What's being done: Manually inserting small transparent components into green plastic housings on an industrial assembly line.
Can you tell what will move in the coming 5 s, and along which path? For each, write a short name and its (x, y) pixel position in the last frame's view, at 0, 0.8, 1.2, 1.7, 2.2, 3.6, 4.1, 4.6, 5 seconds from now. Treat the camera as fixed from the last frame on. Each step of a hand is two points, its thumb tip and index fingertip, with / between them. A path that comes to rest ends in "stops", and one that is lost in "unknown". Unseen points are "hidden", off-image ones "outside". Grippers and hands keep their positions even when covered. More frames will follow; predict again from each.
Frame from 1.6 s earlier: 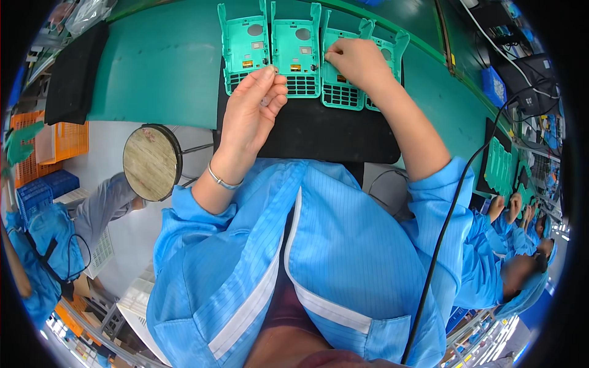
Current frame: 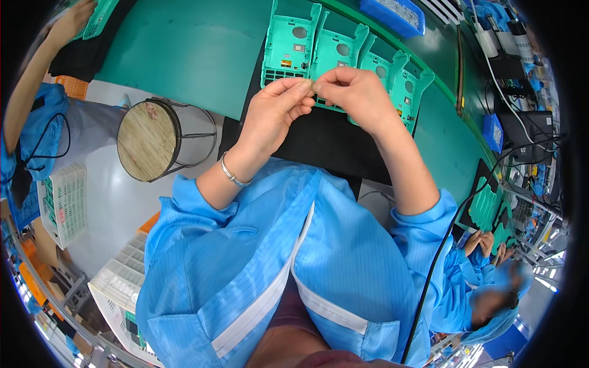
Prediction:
black tray with four green housings: (327, 109) (327, 109) (327, 109) (327, 109) (327, 109) (327, 109) (331, 122) (340, 129) (415, 116)
left hand: (299, 83)/(309, 81) (252, 75)/(260, 71) (247, 68)/(254, 64) (245, 70)/(253, 68) (239, 69)/(250, 62) (236, 81)/(243, 72) (231, 77)/(241, 68) (270, 54)/(294, 46) (348, 46)/(361, 44)
right hand: (322, 85)/(320, 85) (327, 57)/(326, 57) (331, 69)/(321, 58) (296, 67)/(296, 59) (280, 42)/(283, 46) (326, 82)/(317, 59) (427, 123)/(417, 122) (432, 161)/(425, 150) (438, 188)/(439, 177)

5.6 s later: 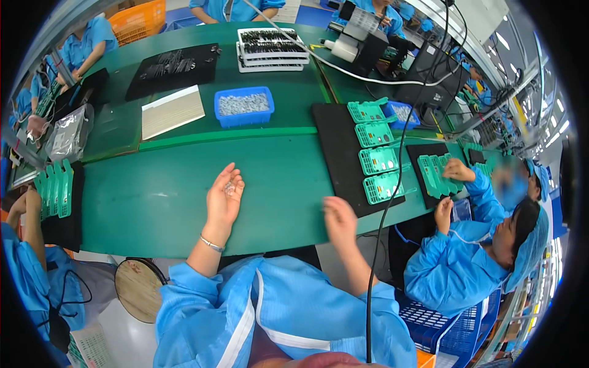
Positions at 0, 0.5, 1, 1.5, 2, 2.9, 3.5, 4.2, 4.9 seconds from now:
black tray with four green housings: (61, 198) (61, 198) (61, 198) (61, 198) (61, 198) (61, 198) (61, 198) (61, 198) (147, 202)
small transparent component: hidden hidden hidden hidden hidden (262, 169) (272, 162) (214, 182) (202, 165)
left hand: (226, 172)/(231, 164) (216, 162)/(231, 155) (218, 162)/(235, 156) (222, 163)/(240, 159) (224, 164)/(241, 159) (255, 172)/(258, 170) (261, 170)/(267, 166) (232, 209)/(243, 204) (91, 185)/(92, 179)
right hand: (331, 209)/(330, 203) (252, 169)/(250, 164) (248, 181)/(249, 174) (247, 181)/(247, 177) (247, 179)/(248, 177) (265, 167)/(263, 171) (276, 161)/(273, 163) (222, 180)/(216, 182) (207, 164)/(204, 164)

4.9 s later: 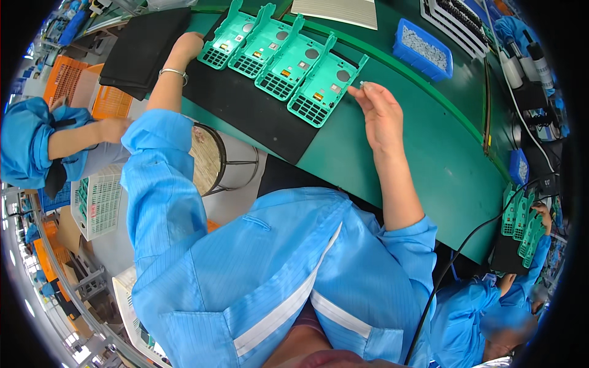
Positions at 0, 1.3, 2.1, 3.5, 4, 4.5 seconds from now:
handful of small transparent components: hidden hidden (231, 78) (214, 87) hidden hidden
left hand: (196, 43)/(201, 38) (231, 72)/(247, 70) (227, 54)/(248, 55) (218, 67)/(232, 63) (215, 66)/(223, 64) (216, 66)/(223, 66)
right hand: (368, 86)/(363, 84) (325, 77)/(328, 84) (325, 89)/(320, 74) (294, 58)/(296, 67) (295, 71)/(290, 61) (249, 69)/(254, 65)

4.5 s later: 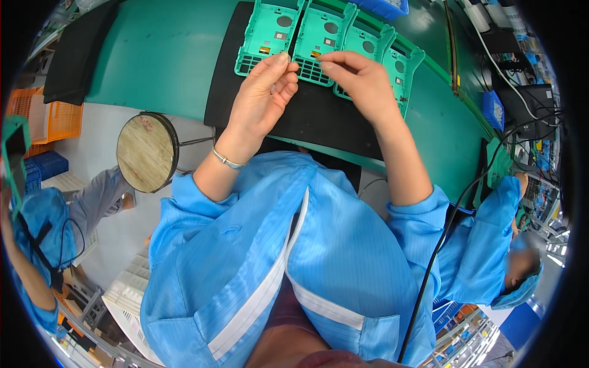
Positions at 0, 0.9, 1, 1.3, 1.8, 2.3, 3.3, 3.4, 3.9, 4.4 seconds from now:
handful of small transparent components: hidden hidden hidden (235, 92) (231, 80) (241, 82) (225, 82) (224, 84) stops
left hand: (278, 59)/(285, 59) (241, 66)/(254, 62) (238, 67)/(251, 63) (228, 66)/(243, 61) (211, 56)/(239, 45) (216, 58)/(251, 48) (214, 61)/(232, 52) (213, 62)/(232, 53) (212, 63)/(230, 53) (209, 64)/(227, 54)
right hand: (327, 67)/(323, 59) (311, 32)/(312, 35) (312, 32)/(312, 34) (313, 36)/(312, 32) (321, 49)/(307, 33) (258, 68)/(253, 63) (262, 31)/(271, 34) (263, 32)/(272, 34) (263, 28)/(269, 35) (267, 36)/(258, 29)

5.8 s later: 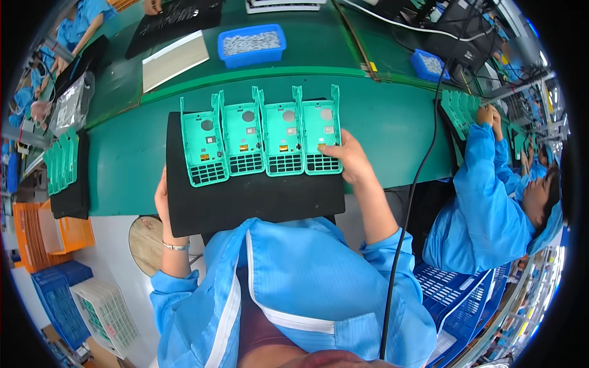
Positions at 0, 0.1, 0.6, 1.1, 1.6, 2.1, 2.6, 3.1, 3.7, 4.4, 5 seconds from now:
black tray with four green housings: (258, 166) (255, 170) (316, 108) (343, 102) stops
black tray with four green housings: (66, 170) (66, 170) (66, 170) (66, 170) (67, 184) (71, 197) (97, 199) (196, 178) stops
handful of small transparent components: hidden hidden hidden hidden hidden hidden hidden (154, 193) (172, 192) (156, 186) (172, 193)
left hand: (173, 173)/(174, 157) (172, 166)/(176, 146) (191, 115)/(206, 101) (93, 182)/(89, 180) (74, 217)/(73, 217) (80, 223)/(77, 222) (101, 224)/(101, 216) (137, 177)/(155, 169) (156, 177)/(174, 167) (142, 178)/(158, 163) (149, 179)/(174, 162)
right hand: (321, 147)/(323, 130) (330, 160)/(333, 142) (345, 156)/(358, 146) (331, 187)/(325, 188) (173, 214)/(172, 210) (103, 196)/(107, 189) (124, 188)/(123, 184) (271, 162)/(274, 149) (175, 204)/(175, 198) (184, 221)/(181, 215) (182, 198)/(180, 195)

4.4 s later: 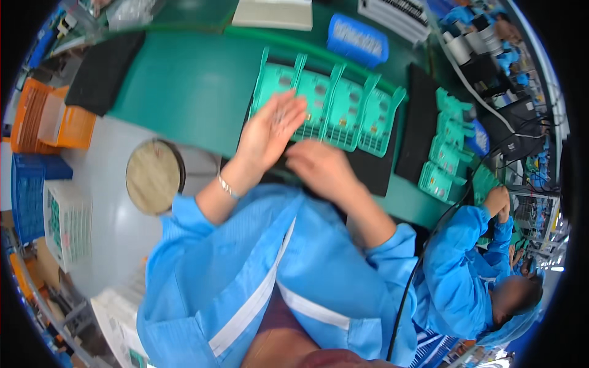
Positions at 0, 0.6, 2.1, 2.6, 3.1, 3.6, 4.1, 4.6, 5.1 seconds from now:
handful of small transparent components: (279, 115) (299, 131) hidden hidden hidden hidden hidden hidden hidden
left hand: (274, 97)/(293, 95) (290, 104)/(314, 105) (323, 132)/(328, 129) (326, 133)/(332, 131) (308, 125)/(320, 124) (304, 124)/(313, 120) (313, 121)/(315, 117) (305, 112)/(309, 108) (304, 120)/(309, 119)
right hand: (293, 165)/(292, 157) (313, 142)/(312, 138) (341, 135)/(340, 135) (341, 137)/(340, 135) (370, 113)/(370, 116) (371, 115)/(371, 118) (370, 115)/(369, 117) (372, 132)/(368, 118) (322, 128)/(321, 124)

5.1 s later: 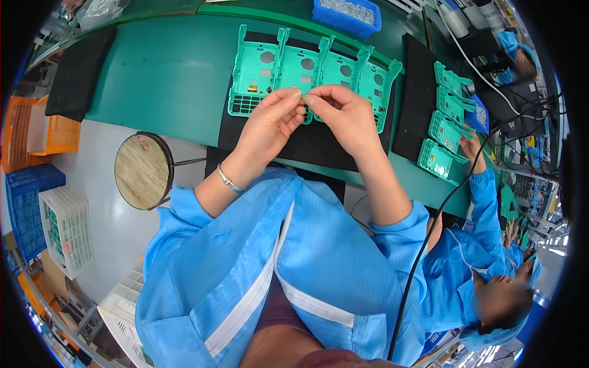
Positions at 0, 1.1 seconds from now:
left hand: (291, 93)/(296, 92) (266, 89)/(277, 84)
right hand: (311, 100)/(310, 97) (323, 74)/(327, 79)

